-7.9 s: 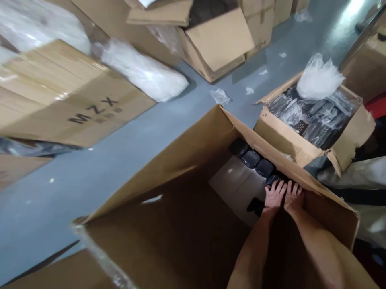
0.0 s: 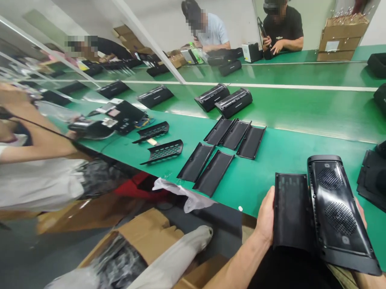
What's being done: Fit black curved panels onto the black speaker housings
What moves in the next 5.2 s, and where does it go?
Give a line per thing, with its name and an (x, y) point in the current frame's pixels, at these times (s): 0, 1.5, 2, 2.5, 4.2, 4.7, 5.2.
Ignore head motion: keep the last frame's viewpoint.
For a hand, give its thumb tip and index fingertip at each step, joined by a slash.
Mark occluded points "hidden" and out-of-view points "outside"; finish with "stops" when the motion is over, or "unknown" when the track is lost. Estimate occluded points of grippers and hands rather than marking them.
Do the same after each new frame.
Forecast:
black speaker housing: (338, 210) hidden hidden (267, 193) (266, 190) (269, 217) (304, 188)
black curved panel: (291, 211) (238, 204) (239, 206) (236, 200) hidden hidden hidden
left hand: (277, 186)/(294, 194) (249, 183)/(277, 185) (250, 184)/(276, 184) (255, 176)/(288, 164) (253, 166)/(264, 136) (263, 186)/(266, 143) unknown

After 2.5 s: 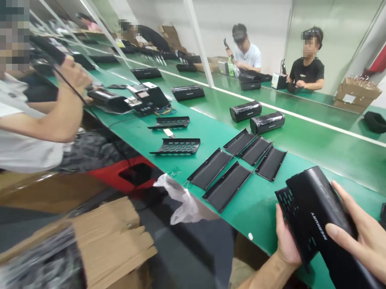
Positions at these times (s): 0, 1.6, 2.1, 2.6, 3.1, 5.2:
black speaker housing: (329, 225) outside hidden outside outside hidden
left hand: (282, 199)/(317, 196) (300, 191)/(299, 162) (310, 215)/(307, 170) unknown
right hand: (325, 226)/(330, 186) (354, 232)/(380, 205) unknown

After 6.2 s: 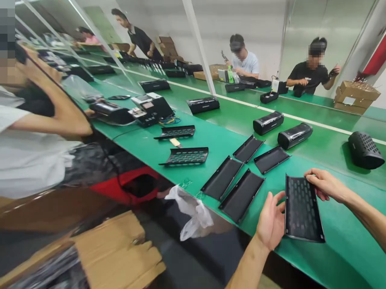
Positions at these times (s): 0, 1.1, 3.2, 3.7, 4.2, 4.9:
black curved panel: (303, 209) (313, 218) (291, 219) (313, 227) (327, 219) hidden
left hand: (272, 191)/(287, 194) (308, 225)/(300, 196) (271, 205)/(299, 209) (291, 209)/(326, 217) (305, 207)/(332, 204) (318, 203)/(346, 194)
right hand: (307, 178)/(304, 181) (312, 198)/(308, 188) unknown

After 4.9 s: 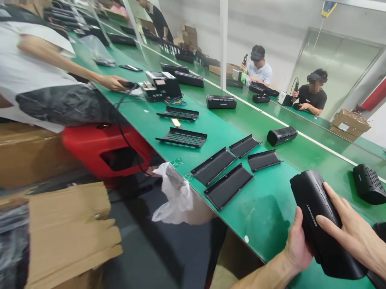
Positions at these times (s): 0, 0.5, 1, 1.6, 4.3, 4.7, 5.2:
black speaker housing: (324, 225) (317, 208) (326, 215) (334, 222) hidden hidden outside
black curved panel: (264, 160) (264, 160) (264, 160) (264, 160) (264, 160) (262, 162) (291, 197)
left hand: (298, 206)/(324, 204) (299, 197)/(306, 187) (301, 204)/(296, 171) (317, 243)/(319, 194) (277, 204)/(278, 205) (274, 202)/(275, 205) (272, 200)/(271, 190)
right hand: (318, 214)/(324, 186) (327, 229)/(343, 192) (345, 245)/(359, 221) (372, 258)/(356, 216) (317, 166)/(315, 172) (275, 159)/(275, 162) (304, 193)/(300, 195)

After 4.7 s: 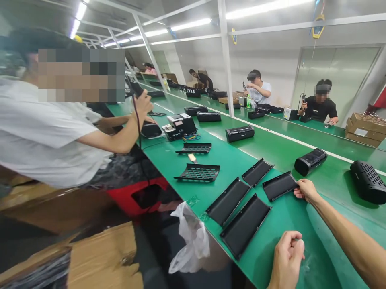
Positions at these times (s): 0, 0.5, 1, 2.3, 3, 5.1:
black curved panel: (280, 186) (322, 235) (351, 274) (352, 275) (354, 275) (315, 273)
black speaker housing: (311, 161) (311, 161) (311, 161) (311, 161) (311, 161) (351, 171)
left hand: (303, 239)/(304, 241) (300, 239)/(296, 221) (319, 266)/(313, 250) (324, 283)/(313, 251) (325, 276)/(316, 252) (288, 240)/(330, 268)
right hand: (293, 179)/(293, 182) (336, 220)/(331, 224) (350, 252)/(356, 258) (356, 254)/(361, 263) (354, 252)/(361, 262) (358, 163)/(345, 164)

